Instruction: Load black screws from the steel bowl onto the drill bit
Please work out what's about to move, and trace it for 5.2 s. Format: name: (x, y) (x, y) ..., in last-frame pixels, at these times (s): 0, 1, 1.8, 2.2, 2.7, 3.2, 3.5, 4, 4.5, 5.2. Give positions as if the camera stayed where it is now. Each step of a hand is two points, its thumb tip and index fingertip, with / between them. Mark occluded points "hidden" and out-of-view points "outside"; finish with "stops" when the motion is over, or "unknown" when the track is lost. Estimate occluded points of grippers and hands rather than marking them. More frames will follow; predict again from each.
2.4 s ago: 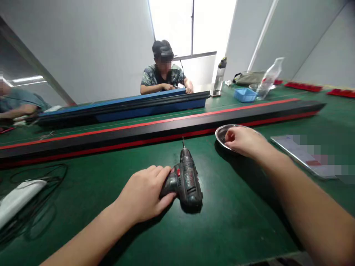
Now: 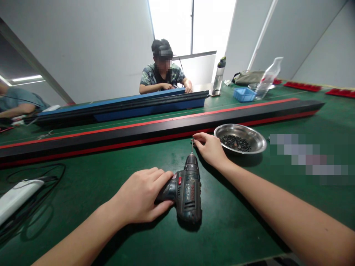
black cordless drill: (186, 192) (186, 193) (187, 192) (186, 190) (183, 178) (183, 178) (182, 178) (182, 178) (184, 183) (185, 183)
left hand: (170, 200)/(174, 179) (170, 200)/(174, 179) (170, 200)/(174, 179) (171, 198)/(173, 177) (169, 187)/(169, 172) (169, 186)/(167, 172) (169, 186)/(168, 172) (169, 186)/(169, 171) (169, 191)/(171, 174) (169, 191)/(171, 173)
right hand: (194, 141)/(190, 139) (196, 143)/(191, 138) (196, 144)/(190, 141) (197, 145)/(191, 139) (193, 144)/(189, 140) (193, 145)/(188, 141) (192, 145)/(188, 141) (190, 147)/(185, 143) (218, 131)/(227, 138) (217, 135)/(225, 145)

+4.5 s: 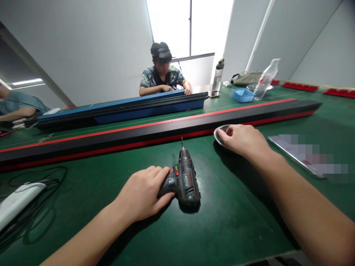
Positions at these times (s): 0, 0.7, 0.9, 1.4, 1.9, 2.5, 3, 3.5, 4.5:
right hand: (217, 132)/(226, 139) (216, 135)/(225, 146) (216, 136)/(223, 144) (226, 140)/(221, 136) (222, 139)/(220, 139) (220, 137)/(220, 137) (217, 134)/(216, 132) (216, 134)/(215, 129) (211, 135)/(210, 130)

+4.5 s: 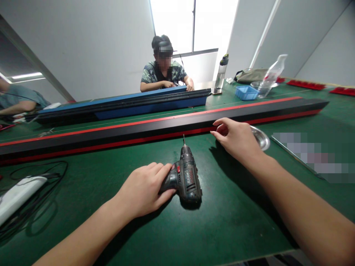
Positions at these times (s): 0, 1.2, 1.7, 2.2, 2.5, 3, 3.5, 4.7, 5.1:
black cordless drill: (186, 179) (186, 179) (186, 178) (186, 179) (186, 180) (186, 179) (186, 179) (186, 190) (186, 191)
small black screw: hidden hidden hidden hidden (192, 148) (191, 148) (191, 148) (196, 140) (196, 141)
left hand: (171, 188)/(173, 169) (172, 188)/(173, 169) (172, 188)/(173, 169) (172, 188)/(174, 169) (172, 188)/(173, 169) (172, 189)/(174, 169) (172, 188)/(174, 169) (170, 199)/(173, 181) (170, 199)/(173, 182)
right hand: (213, 132)/(212, 127) (211, 135)/(210, 129) (211, 136)/(208, 130) (195, 146)/(194, 142) (192, 149)/(191, 145) (192, 151)/(191, 146) (192, 151)/(191, 146) (196, 144)/(195, 140) (196, 142)/(195, 139)

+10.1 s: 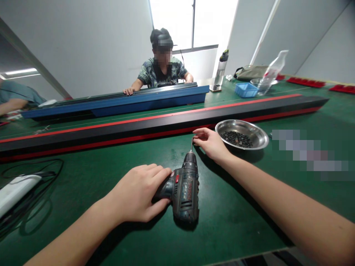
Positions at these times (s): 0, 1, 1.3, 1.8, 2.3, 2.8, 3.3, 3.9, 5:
black cordless drill: (183, 190) (182, 189) (182, 190) (182, 190) (182, 189) (182, 189) (182, 189) (182, 174) (182, 173)
small black screw: (194, 137) (193, 138) (193, 138) (193, 140) (192, 140) (192, 139) (191, 139) (178, 133) (177, 131)
left hand: (166, 198)/(171, 180) (166, 198)/(170, 181) (166, 199)/(170, 181) (166, 198)/(170, 180) (166, 198)/(170, 181) (166, 198)/(170, 179) (166, 198)/(171, 179) (168, 183)/(168, 165) (169, 182)/(168, 167)
right hand: (193, 140)/(193, 134) (194, 140)/(191, 135) (194, 139)/(192, 135) (195, 139)/(193, 136) (194, 141)/(191, 139) (194, 141)/(190, 138) (195, 144)/(189, 137) (194, 142)/(190, 133) (223, 134)/(231, 142)

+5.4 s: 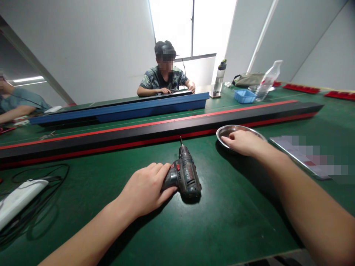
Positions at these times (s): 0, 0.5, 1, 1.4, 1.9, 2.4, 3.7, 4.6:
black cordless drill: (185, 176) (186, 178) (189, 184) (191, 187) (192, 188) (190, 190) (188, 194) (188, 196)
left hand: (173, 186)/(171, 171) (173, 188)/(172, 173) (175, 192)/(175, 174) (176, 196)/(177, 175) (176, 197)/(178, 176) (174, 199)/(177, 180) (171, 202)/(175, 184) (171, 202)/(175, 185)
right hand: (221, 138)/(228, 148) (232, 138)/(228, 133) (228, 137)/(226, 134) (212, 132)/(215, 131) (193, 145)/(196, 143) (195, 143)/(197, 141) (196, 142)/(195, 142) (202, 135)/(202, 137)

